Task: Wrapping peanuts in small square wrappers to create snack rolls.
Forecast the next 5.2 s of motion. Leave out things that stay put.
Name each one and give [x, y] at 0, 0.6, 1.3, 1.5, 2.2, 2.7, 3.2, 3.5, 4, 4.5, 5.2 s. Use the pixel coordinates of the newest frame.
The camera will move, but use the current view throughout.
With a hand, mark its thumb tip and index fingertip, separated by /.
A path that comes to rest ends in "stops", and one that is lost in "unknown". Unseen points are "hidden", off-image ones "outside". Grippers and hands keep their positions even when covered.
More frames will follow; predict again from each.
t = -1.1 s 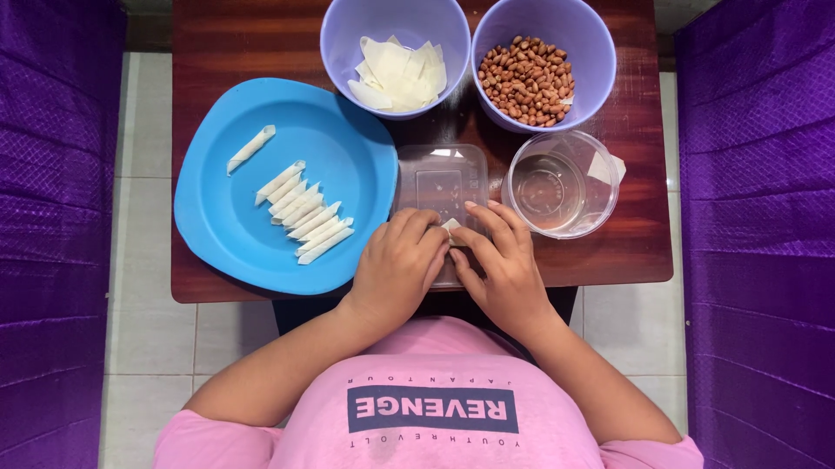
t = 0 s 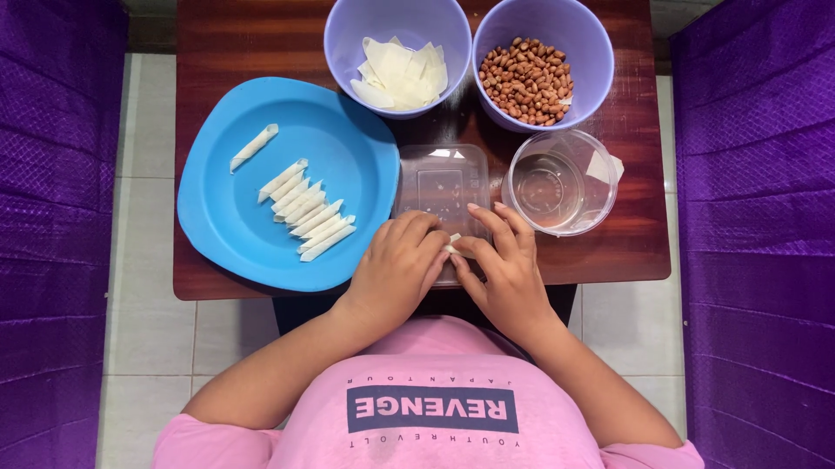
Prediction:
left hand: [447, 251]/[443, 242] [437, 257]/[429, 250] [445, 253]/[441, 245] [445, 253]/[442, 248] [442, 249]/[440, 254] [442, 249]/[440, 253] [446, 255]/[442, 250] [444, 255]/[441, 250] [446, 252]/[443, 244] [447, 247]/[445, 241] [458, 264]/[456, 251]
right hand: [455, 254]/[457, 244] [447, 249]/[445, 240] [453, 251]/[452, 242] [487, 270]/[482, 256] [538, 229]/[553, 221] [533, 226]/[555, 232] [475, 259]/[460, 240] [467, 260]/[451, 241] [453, 254]/[460, 245] [459, 249]/[460, 240] [466, 260]/[463, 251]

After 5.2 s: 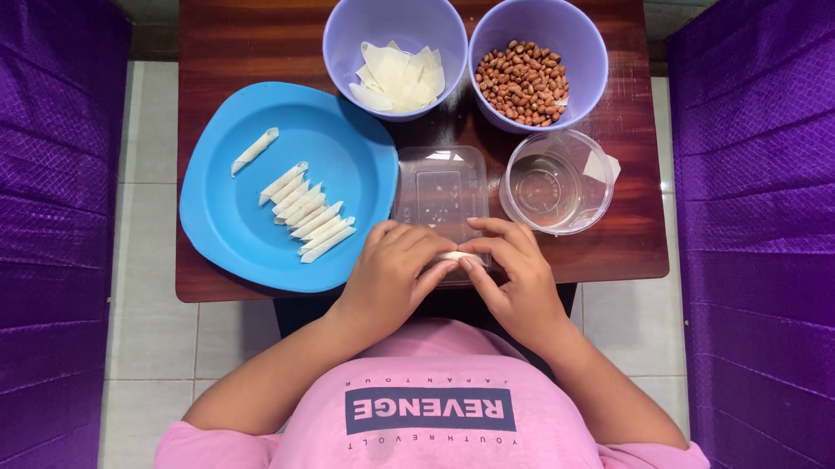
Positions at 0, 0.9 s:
white peanut wrapper roll: [455, 258] [433, 276]
left hand: [456, 264]/[455, 251] [444, 278]/[456, 276]
right hand: [464, 260]/[461, 250] [454, 279]/[449, 271]

